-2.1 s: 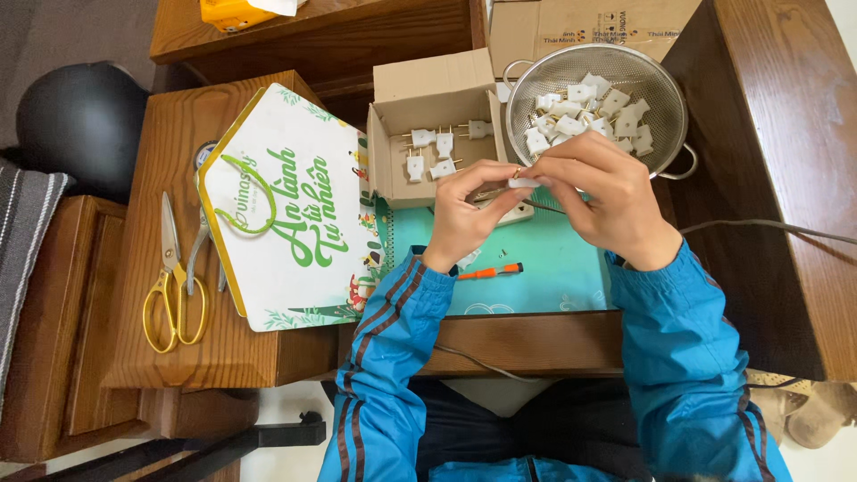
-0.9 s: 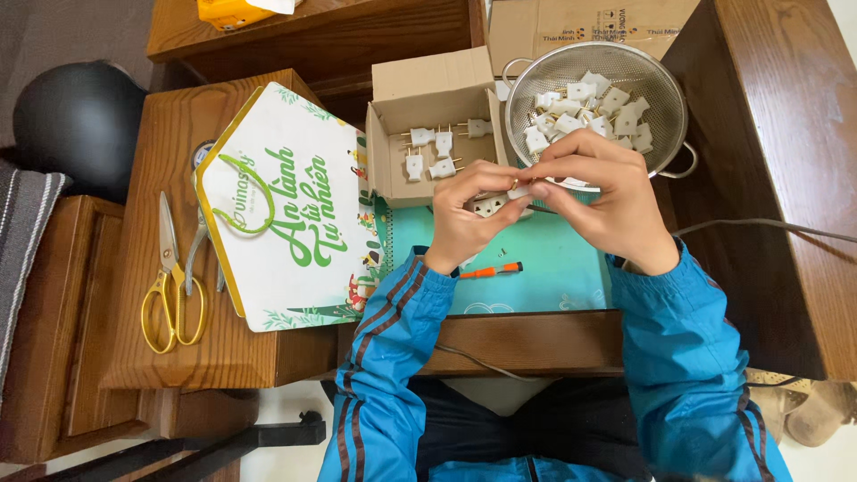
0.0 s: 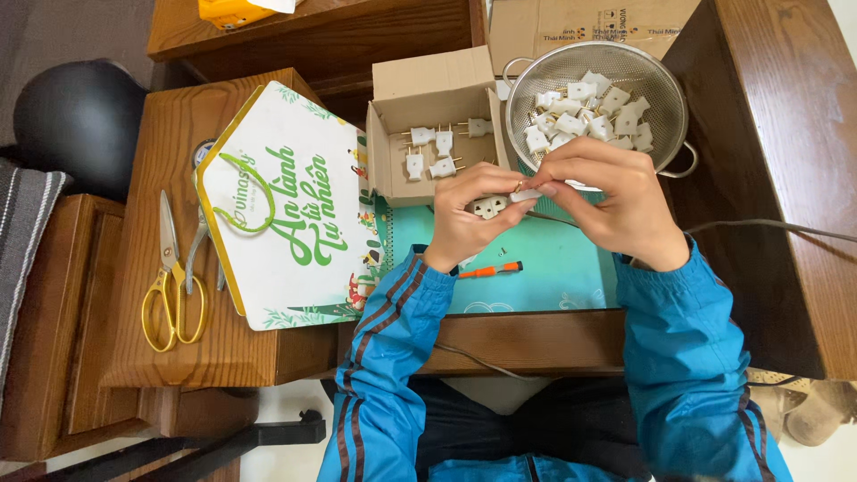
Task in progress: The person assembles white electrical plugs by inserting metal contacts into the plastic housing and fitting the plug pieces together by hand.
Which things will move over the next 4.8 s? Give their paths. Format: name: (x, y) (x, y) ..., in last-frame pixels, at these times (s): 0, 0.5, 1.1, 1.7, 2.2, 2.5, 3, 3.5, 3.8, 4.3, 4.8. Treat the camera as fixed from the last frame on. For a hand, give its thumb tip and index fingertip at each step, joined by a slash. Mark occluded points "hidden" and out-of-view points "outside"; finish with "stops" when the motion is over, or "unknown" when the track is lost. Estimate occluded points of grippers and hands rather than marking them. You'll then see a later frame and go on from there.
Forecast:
white plug body with brass prongs and cord: (525, 194) (523, 199) (518, 196) (520, 193) (499, 167) (494, 162) (494, 165) (496, 168) (494, 169) (484, 162) (457, 150)
left hand: (533, 200)/(527, 188) (531, 203)/(521, 193) (530, 206)/(522, 188) (530, 204)/(520, 184) (513, 178)/(499, 156) (505, 172)/(492, 154) (504, 174)/(492, 158) (506, 178)/(505, 158) (502, 177)/(501, 161) (486, 165)/(489, 150) (449, 149)/(457, 130)
right hand: (540, 178)/(533, 186) (536, 185)/(528, 192) (529, 189)/(530, 191) (534, 179)/(532, 181) (517, 178)/(517, 167) (508, 181)/(507, 171) (500, 185)/(504, 177) (504, 182)/(508, 172) (503, 183)/(509, 175) (504, 176)/(504, 162) (505, 179)/(497, 169)

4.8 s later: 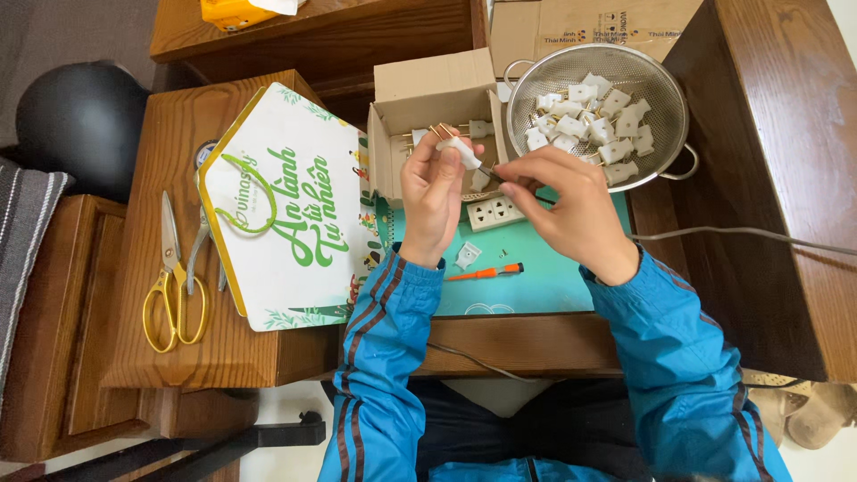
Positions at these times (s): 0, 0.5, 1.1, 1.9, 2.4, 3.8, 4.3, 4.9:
white plug body with brass prongs and cord: (459, 151) (484, 165) (486, 163) (474, 157) (482, 162) (507, 175) (500, 170) (499, 166)
white plastic plug cover: (467, 253) (467, 253) (467, 253) (467, 253) (464, 260) (521, 153) (514, 153) (512, 152)
left hand: (452, 150)/(460, 131) (490, 167)/(490, 152) (490, 162)/(494, 150) (475, 160)/(476, 148) (488, 164)/(489, 155) (514, 182)/(516, 167) (507, 173)/(509, 156) (508, 170)/(510, 153)
right hand: (507, 180)/(499, 171) (505, 177)/(501, 165) (527, 162)/(526, 160) (467, 259)/(469, 234) (468, 259)/(464, 235) (529, 159)/(531, 138) (520, 161)/(516, 142) (519, 160)/(520, 153)

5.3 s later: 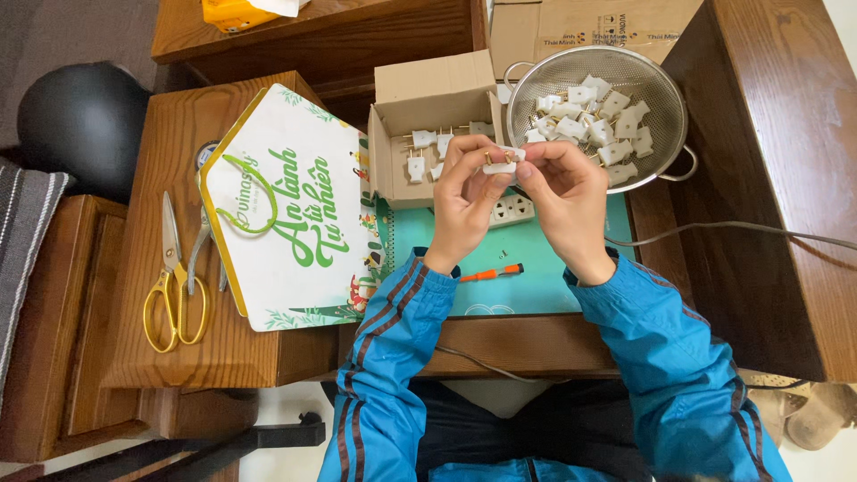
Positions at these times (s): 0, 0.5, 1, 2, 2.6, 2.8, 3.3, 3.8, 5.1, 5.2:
white plug body with brass prongs and cord: (499, 167) (499, 168) (497, 166) (504, 153) (501, 161) (503, 162) (496, 164) (500, 180) (515, 189) (517, 191)
white plastic plug cover: (512, 154) (511, 157) (505, 157) (515, 150) (511, 161) (513, 162) (503, 162) (508, 171) (518, 181) (520, 183)
left hand: (509, 173)/(510, 152) (508, 173)/(507, 138) (501, 173)/(494, 122) (507, 171)/(495, 139) (502, 179)/(494, 145) (501, 180)/(498, 146) (493, 175)/(495, 143) (493, 181)/(510, 156) (510, 191)/(509, 169) (512, 195)/(511, 173)
right hand: (518, 162)/(521, 155) (519, 166)/(522, 161) (512, 169)/(513, 160) (509, 167)/(519, 156) (506, 177)/(516, 168) (507, 176)/(516, 168) (510, 173)/(513, 171) (519, 184)/(517, 173) (522, 192)/(514, 171) (522, 195)/(514, 174)

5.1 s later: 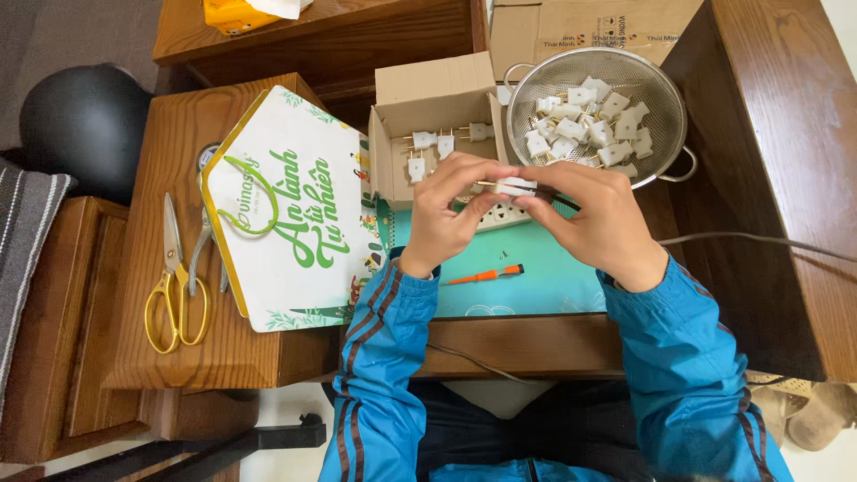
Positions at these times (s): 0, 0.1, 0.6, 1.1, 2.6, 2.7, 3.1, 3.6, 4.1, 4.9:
white plug body with brass prongs and cord: (514, 190) (516, 193) (515, 191) (499, 177) (510, 192) (520, 189) (512, 183) (504, 170) (507, 167) (512, 178)
white plastic plug cover: (517, 182) (519, 185) (519, 183) (505, 169) (519, 188) (529, 186) (520, 184) (514, 170) (518, 167) (519, 174)
left hand: (509, 193)/(508, 171) (511, 196)/(510, 175) (509, 192)/(505, 167) (494, 177)/(495, 151) (530, 211)/(510, 159) (531, 210)/(522, 163) (524, 203)/(517, 161) (512, 183)/(500, 145) (512, 184)/(499, 145) (508, 178)/(487, 135)
right hand: (521, 193)/(513, 172) (521, 197)/(513, 175) (524, 196)/(520, 174) (527, 187)/(525, 178) (520, 197)/(520, 192) (531, 195)/(524, 194) (527, 194)/(517, 177) (513, 183)/(511, 156) (516, 180)/(514, 154) (513, 186)/(508, 162)

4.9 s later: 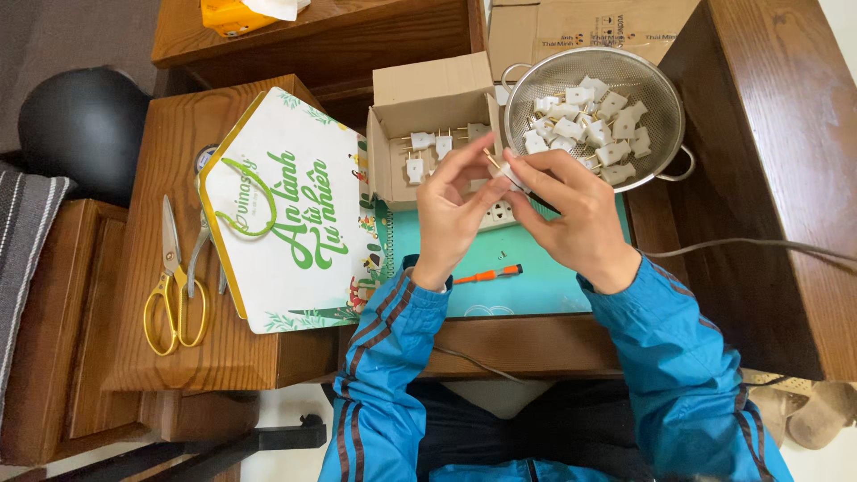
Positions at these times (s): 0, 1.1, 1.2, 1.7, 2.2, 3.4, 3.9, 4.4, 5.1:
white plug body with brass prongs and cord: (510, 178) (509, 196) (508, 201) (519, 212) (522, 218) (503, 165) (505, 187) stops
white plastic plug cover: (517, 174) (513, 189) (512, 195) (523, 205) (526, 212) (511, 164) (516, 184) (521, 190) (512, 187)
left hand: (507, 179)/(485, 135) (512, 197)/(507, 178) (511, 204)/(504, 180) (528, 222)/(520, 193) (531, 229)/(521, 204) (513, 182)/(501, 146) (519, 205)/(505, 164) (521, 212)/(505, 184) (524, 207)/(508, 168)
right hand: (512, 186)/(506, 162) (519, 202)/(514, 191) (519, 205)/(514, 194) (526, 210)/(522, 203) (517, 219)/(507, 205) (509, 187)/(513, 121) (524, 195)/(512, 147) (529, 201)/(519, 160) (517, 193)/(525, 162)

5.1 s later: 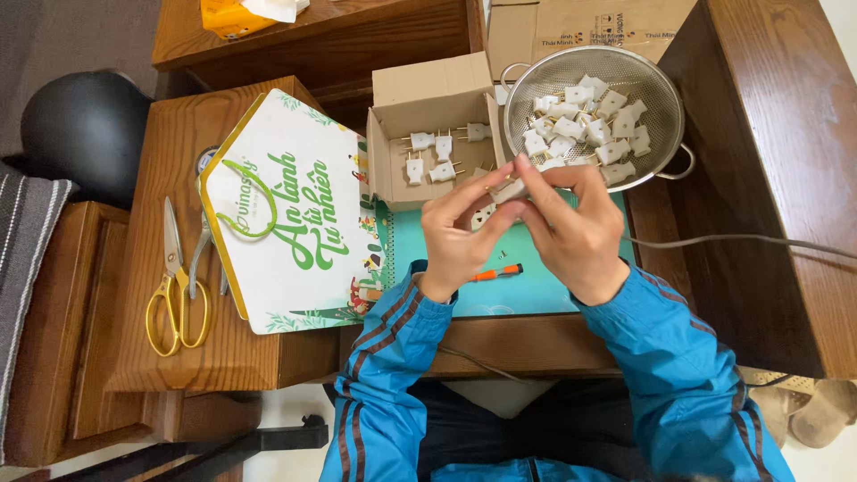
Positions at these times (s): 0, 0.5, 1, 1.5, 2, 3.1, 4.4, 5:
white plug body with brass prongs and cord: (508, 193) (503, 193) (502, 177) (511, 182) (504, 196) (503, 195) (479, 170) (502, 190)
white plastic plug cover: (512, 187) (509, 188) (510, 175) (521, 182) (515, 196) (512, 194) (488, 162) (510, 183)
left hand: (524, 207)/(508, 168) (512, 198)/(502, 170) (512, 184)/(501, 150) (507, 199)/(504, 167) (517, 217)/(502, 182) (514, 215)/(498, 182) (470, 174)/(477, 145) (504, 197)/(502, 163)
right hand: (517, 193)/(525, 163) (520, 193)/(519, 177) (514, 186)/(523, 165) (518, 189)/(529, 168) (522, 202)/(516, 180) (525, 202)/(517, 181) (516, 190)/(514, 184) (520, 195)/(526, 187)

